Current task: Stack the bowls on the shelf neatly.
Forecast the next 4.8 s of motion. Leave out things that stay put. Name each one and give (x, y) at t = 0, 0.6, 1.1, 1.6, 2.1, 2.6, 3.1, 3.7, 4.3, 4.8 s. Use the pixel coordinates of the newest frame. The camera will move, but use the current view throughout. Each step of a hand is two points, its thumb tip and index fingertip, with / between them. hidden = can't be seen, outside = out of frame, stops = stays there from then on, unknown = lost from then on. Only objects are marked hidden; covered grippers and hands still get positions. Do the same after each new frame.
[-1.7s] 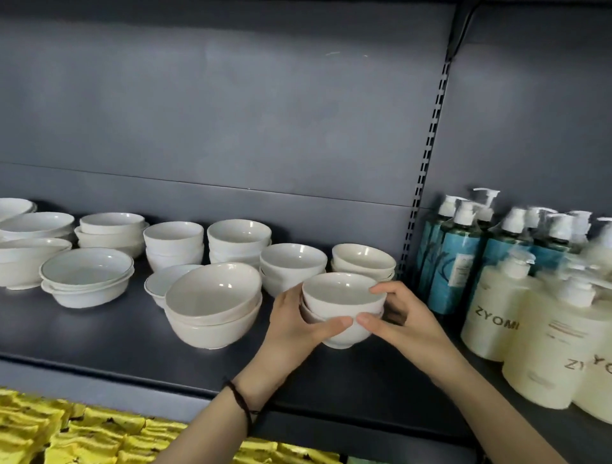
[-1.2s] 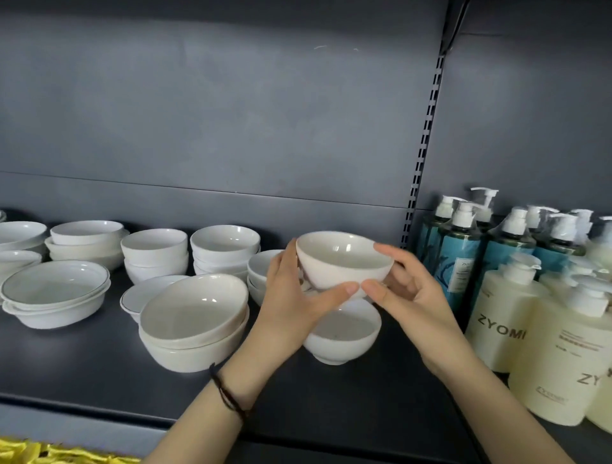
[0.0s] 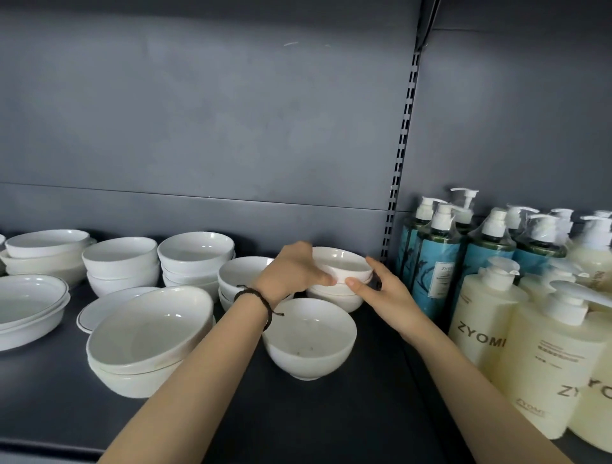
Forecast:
white footed bowl: (310, 339) (310, 339) (308, 340) (303, 292) (257, 250) (256, 261) (254, 267) stops
left hand: (335, 280)/(319, 267) (291, 330)/(277, 290) (308, 376)/(291, 316) (296, 331)/(282, 276) (237, 269)/(243, 240) (239, 280)/(243, 257) (241, 285)/(223, 273) (142, 289)/(145, 280) (112, 391)/(133, 320) (128, 340)/(123, 295)
right hand: (346, 281)/(362, 255) (352, 326)/(345, 301) (330, 371)/(325, 308) (326, 329)/(326, 269) (278, 268)/(282, 238) (273, 281)/(275, 262) (272, 283)/(274, 262) (259, 299)/(245, 293) (156, 388)/(191, 296) (142, 370)/(185, 288)

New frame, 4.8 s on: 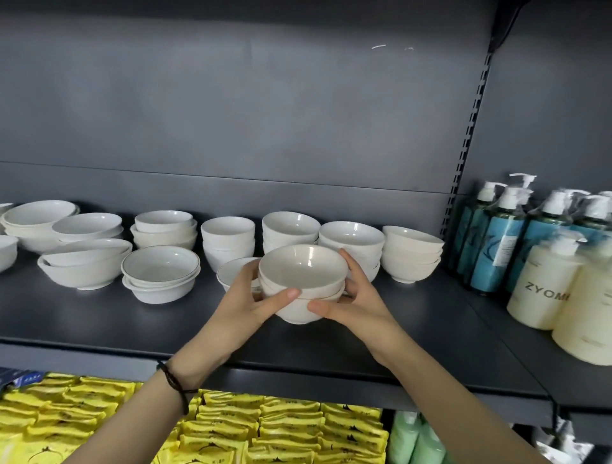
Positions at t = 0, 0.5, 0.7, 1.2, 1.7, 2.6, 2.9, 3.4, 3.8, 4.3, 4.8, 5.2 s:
pair of nested cream bowls: (303, 282) (350, 217) (362, 214) (405, 191) (416, 214) (412, 227) (418, 221) stops
small dark-rimmed dish: (233, 274) (233, 274) (233, 274) (233, 274) (233, 274) (233, 274) (233, 274) (233, 274) (233, 274) (247, 276) (234, 244) (158, 239)
left hand: (295, 288)/(277, 256) (356, 203)/(322, 188) (361, 204)/(337, 191) (416, 210)/(393, 176) (433, 226)/(414, 202) (432, 239)/(392, 215) (425, 281)/(412, 246) (275, 332)/(272, 319) (183, 335)/(186, 314) (246, 297)/(219, 250) (231, 260)/(207, 214) (159, 263)/(147, 228)
right hand: (306, 309)/(326, 251) (355, 233)/(373, 192) (372, 227)/(394, 187) (418, 211)/(438, 169) (433, 221)/(446, 191) (430, 240)/(437, 214) (435, 260)/(444, 247) (326, 312)/(322, 286) (244, 321)/(248, 282) (255, 299)/(265, 272) (242, 270)/(253, 247) (174, 264)/(190, 224)

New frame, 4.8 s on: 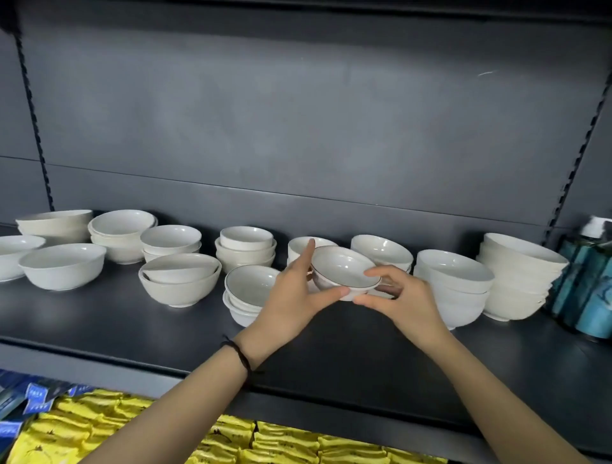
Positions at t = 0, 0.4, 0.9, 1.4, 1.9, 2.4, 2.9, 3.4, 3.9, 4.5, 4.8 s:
small dark-rimmed dish: (345, 272) (267, 262) (259, 274) (252, 277) (258, 278) (244, 272) stops
small dark-rimmed dish: (181, 268) (181, 268) (181, 268) (181, 268) (181, 268) (191, 270) (192, 270) (210, 234) (283, 259) (273, 259) (267, 266)
left hand: (345, 289)/(312, 238) (269, 288)/(255, 249) (262, 290)/(252, 260) (254, 299)/(243, 261) (244, 296)/(244, 263) (164, 279)/(168, 270) (171, 276)/(173, 278) (185, 233)/(196, 231) (256, 255)/(267, 248) (250, 264)/(237, 226) (243, 271)/(230, 234)
right hand: (353, 300)/(363, 276) (281, 288)/(296, 246) (275, 297)/(296, 257) (267, 306)/(300, 254) (257, 317)/(292, 258) (250, 314)/(292, 256) (256, 310)/(287, 256) (255, 290)/(287, 245) (282, 263)/(286, 244) (270, 278)/(282, 244) (267, 281)/(283, 246)

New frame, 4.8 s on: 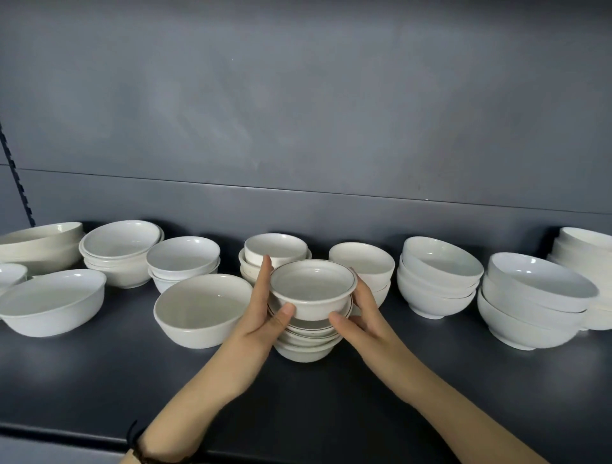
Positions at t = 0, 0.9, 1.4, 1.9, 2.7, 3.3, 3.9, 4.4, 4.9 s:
small dark-rimmed dish: (310, 323) (323, 331) (372, 342) stops
pair of nested shallow white dishes: (306, 345) (318, 350) (363, 362) stops
small dark-rimmed dish: (313, 288) (322, 297) (370, 308) stops
small straight-sided white bowl: (275, 248) (275, 248) (275, 248) (280, 250) (280, 250) (343, 219) (369, 228) (363, 246) (364, 248)
left hand: (294, 306)/(268, 255) (331, 315)/(293, 261) (344, 281)/(351, 272) (281, 264)/(270, 248) (284, 262)/(261, 258) (331, 218)/(320, 216) (362, 242)/(349, 203) (351, 256)/(337, 229) (351, 253)/(337, 230)
right hand: (324, 315)/(335, 264) (363, 299)/(363, 266) (395, 307)/(386, 274) (410, 324)/(385, 273) (413, 309)/(386, 273) (419, 269)/(400, 252) (390, 236)/(394, 207) (385, 247)/(394, 226) (389, 245)/(397, 227)

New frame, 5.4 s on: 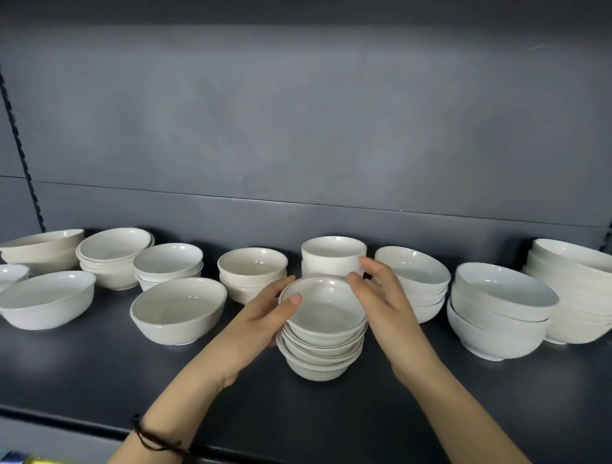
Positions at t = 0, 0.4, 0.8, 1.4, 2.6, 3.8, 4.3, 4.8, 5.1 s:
small dark-rimmed dish: (323, 343) (330, 343) (377, 339) (403, 323) stops
pair of nested shallow white dishes: (319, 365) (328, 365) (377, 362) (375, 351) stops
small dark-rimmed dish: (323, 310) (331, 309) (379, 308) (392, 302) stops
cream ceramic bowl: (178, 310) (178, 310) (178, 310) (178, 310) (195, 243) (248, 258) (243, 256) stops
left hand: (298, 292)/(302, 276) (313, 300)/(309, 275) (374, 312)/(363, 282) (211, 300)/(213, 280) (183, 264)/(192, 230) (235, 268)/(237, 246) (200, 268)/(206, 247) (68, 279)/(82, 261) (88, 263)/(95, 253)
right hand: (350, 273)/(356, 252) (348, 286)/(349, 267) (403, 289)/(390, 274) (277, 318)/(268, 300) (217, 275)/(253, 231) (254, 276)/(273, 252) (248, 266)/(256, 254) (127, 284)/(137, 262) (155, 288)/(164, 272)

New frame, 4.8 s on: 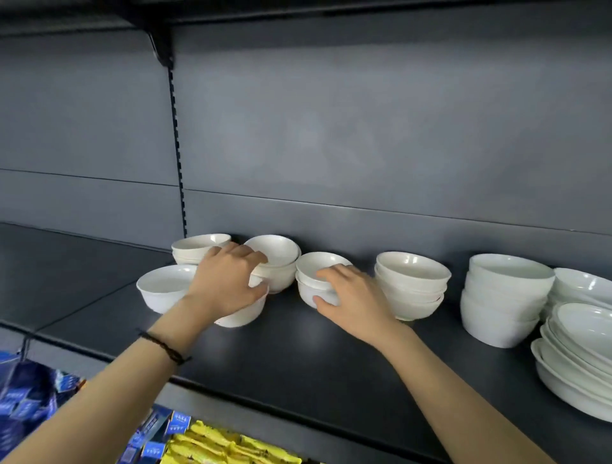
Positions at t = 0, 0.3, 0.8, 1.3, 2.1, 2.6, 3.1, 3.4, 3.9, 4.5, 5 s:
small white flared bowl: (274, 250) (274, 250) (272, 250) (273, 250) (276, 249) (278, 249) (278, 232) (320, 235) (329, 253) (327, 262) (326, 261)
left hand: (266, 283)/(260, 266) (262, 268)/(261, 259) (270, 273)/(264, 269) (272, 263)/(265, 262) (269, 253)/(269, 256) (267, 241)/(265, 245) (278, 232)/(277, 228) (319, 242)/(323, 232) (327, 255)/(313, 227) (326, 271)/(310, 241) (329, 266)/(312, 244)
right hand: (315, 292)/(316, 270) (324, 295)/(327, 281) (327, 289)/(335, 266) (328, 291)/(343, 260) (324, 291)/(340, 259) (324, 291)/(340, 259) (323, 291)/(344, 250) (337, 263)/(355, 240) (339, 260)/(350, 242) (337, 274)/(338, 255) (345, 260)/(356, 244)

